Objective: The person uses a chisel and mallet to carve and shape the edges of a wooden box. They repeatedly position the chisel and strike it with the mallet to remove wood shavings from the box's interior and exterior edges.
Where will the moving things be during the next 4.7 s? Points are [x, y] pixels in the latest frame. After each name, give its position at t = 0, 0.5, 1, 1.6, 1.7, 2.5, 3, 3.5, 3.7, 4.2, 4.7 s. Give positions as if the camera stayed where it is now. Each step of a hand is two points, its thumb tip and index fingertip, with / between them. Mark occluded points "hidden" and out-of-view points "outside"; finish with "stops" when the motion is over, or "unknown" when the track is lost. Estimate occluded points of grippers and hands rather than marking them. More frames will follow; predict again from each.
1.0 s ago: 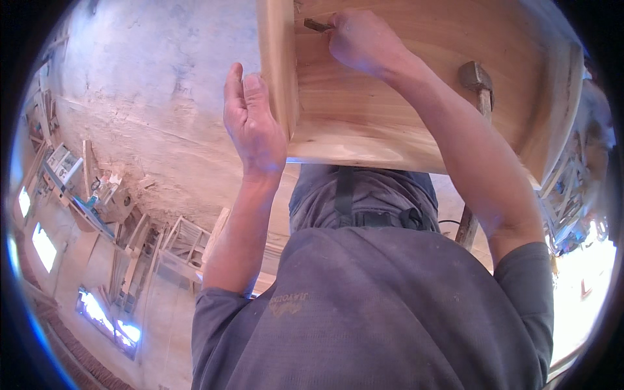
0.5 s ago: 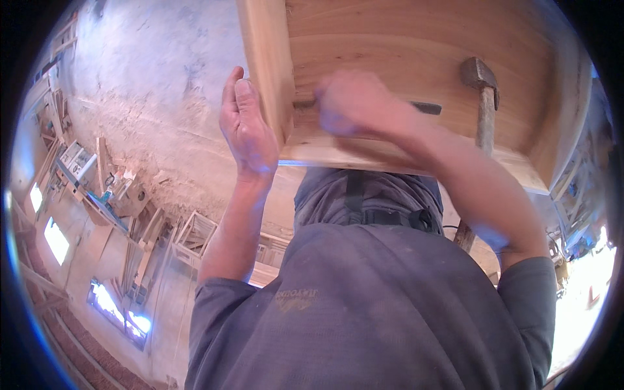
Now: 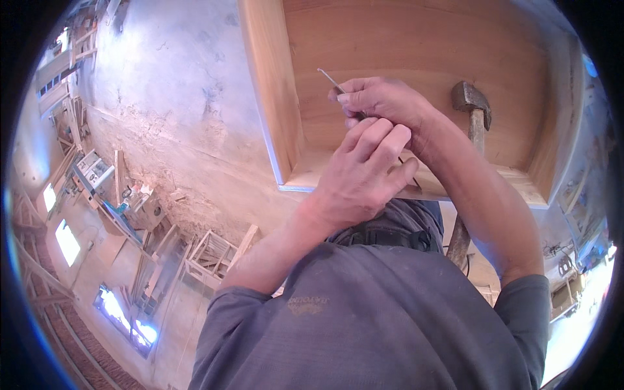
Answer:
flat metal chisel blade: [363, 117] [366, 26] [333, 5] [290, 25] [285, 29] [305, 25] [280, 19] [400, 91] [368, 45] [349, 112] [357, 117]
left hand: [390, 179]/[408, 164] [295, 87]/[246, 64] [280, 90]/[247, 72] [280, 90]/[254, 70] [277, 89]/[254, 70] [277, 88]/[253, 72] [271, 88]/[260, 73] [269, 96]/[271, 76] [269, 107]/[271, 87] stops
right hand: [338, 93]/[339, 105] [341, 10]/[334, 4] outside outside outside outside outside [363, 49]/[361, 46] [338, 36]/[336, 25] [332, 109]/[329, 100] [332, 107]/[331, 103]

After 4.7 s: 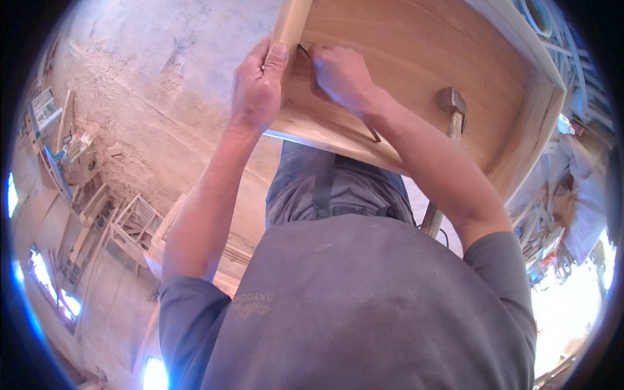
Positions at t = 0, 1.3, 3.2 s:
flat metal chisel blade: [339, 92] [387, 88] [350, 96]
left hand: [279, 44]/[281, 35] [304, 89]/[301, 78] [277, 67]/[261, 52]
right hand: [320, 76]/[319, 73] [366, 67]/[357, 65] [334, 92]/[322, 76]

